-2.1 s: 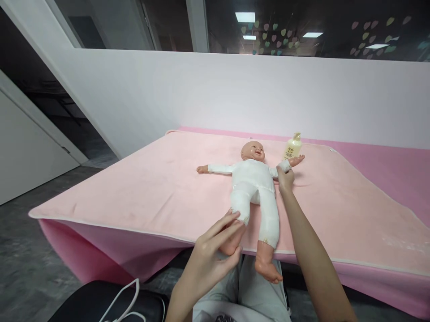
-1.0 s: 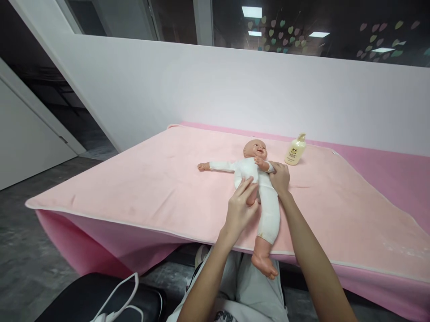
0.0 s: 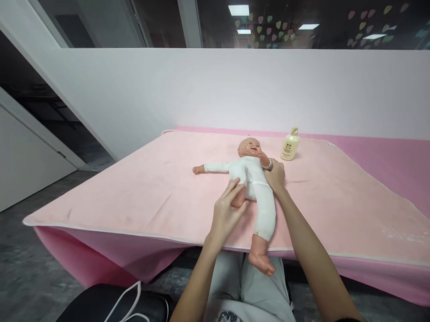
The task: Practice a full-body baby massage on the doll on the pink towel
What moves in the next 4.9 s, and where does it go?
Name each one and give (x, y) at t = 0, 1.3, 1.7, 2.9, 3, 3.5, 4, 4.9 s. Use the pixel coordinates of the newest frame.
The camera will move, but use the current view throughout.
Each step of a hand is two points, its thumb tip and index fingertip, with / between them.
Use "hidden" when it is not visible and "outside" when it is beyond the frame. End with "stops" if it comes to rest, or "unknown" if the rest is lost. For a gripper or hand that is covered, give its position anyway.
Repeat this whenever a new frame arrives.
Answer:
left hand: (244, 202)/(245, 185) (241, 225)/(247, 210) (242, 231)/(249, 215) (220, 166)/(219, 166) (221, 164)/(220, 164) unknown
right hand: (268, 169)/(265, 162) (269, 168)/(266, 163) (270, 168)/(268, 163) (297, 171)/(310, 164) (299, 169)/(313, 162) (293, 174)/(297, 164) (254, 257)/(271, 238) (256, 199)/(261, 188)

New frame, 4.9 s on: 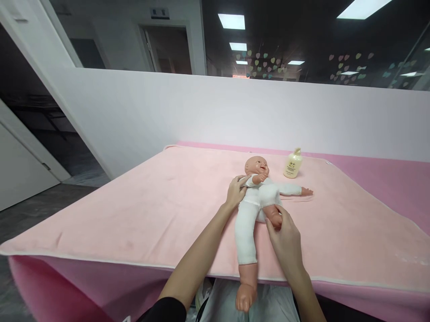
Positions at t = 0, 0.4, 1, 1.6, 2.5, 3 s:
left hand: (244, 187)/(251, 175) (242, 180)/(240, 168) (244, 182)/(246, 170) (245, 184)/(249, 171) (248, 185)/(253, 174) (245, 183)/(247, 171)

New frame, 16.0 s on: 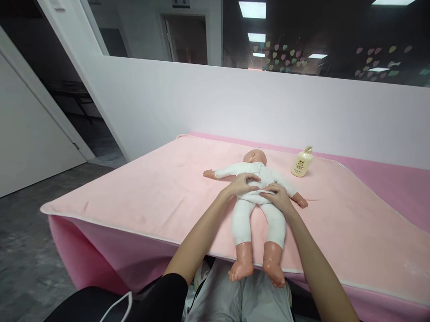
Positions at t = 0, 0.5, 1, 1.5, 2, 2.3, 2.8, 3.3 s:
left hand: (258, 189)/(260, 182) (256, 188)/(256, 186) (255, 184)/(258, 183) (254, 178)/(256, 173) (251, 177)/(252, 177) (251, 178)/(255, 177) (254, 173)/(255, 170) (251, 174)/(252, 175)
right hand: (259, 194)/(261, 193) (261, 182)/(261, 185) (261, 183)/(261, 183) (261, 182)/(262, 183) (264, 177)/(263, 170) (263, 177)/(261, 177) (264, 176)/(262, 176) (265, 173)/(265, 167)

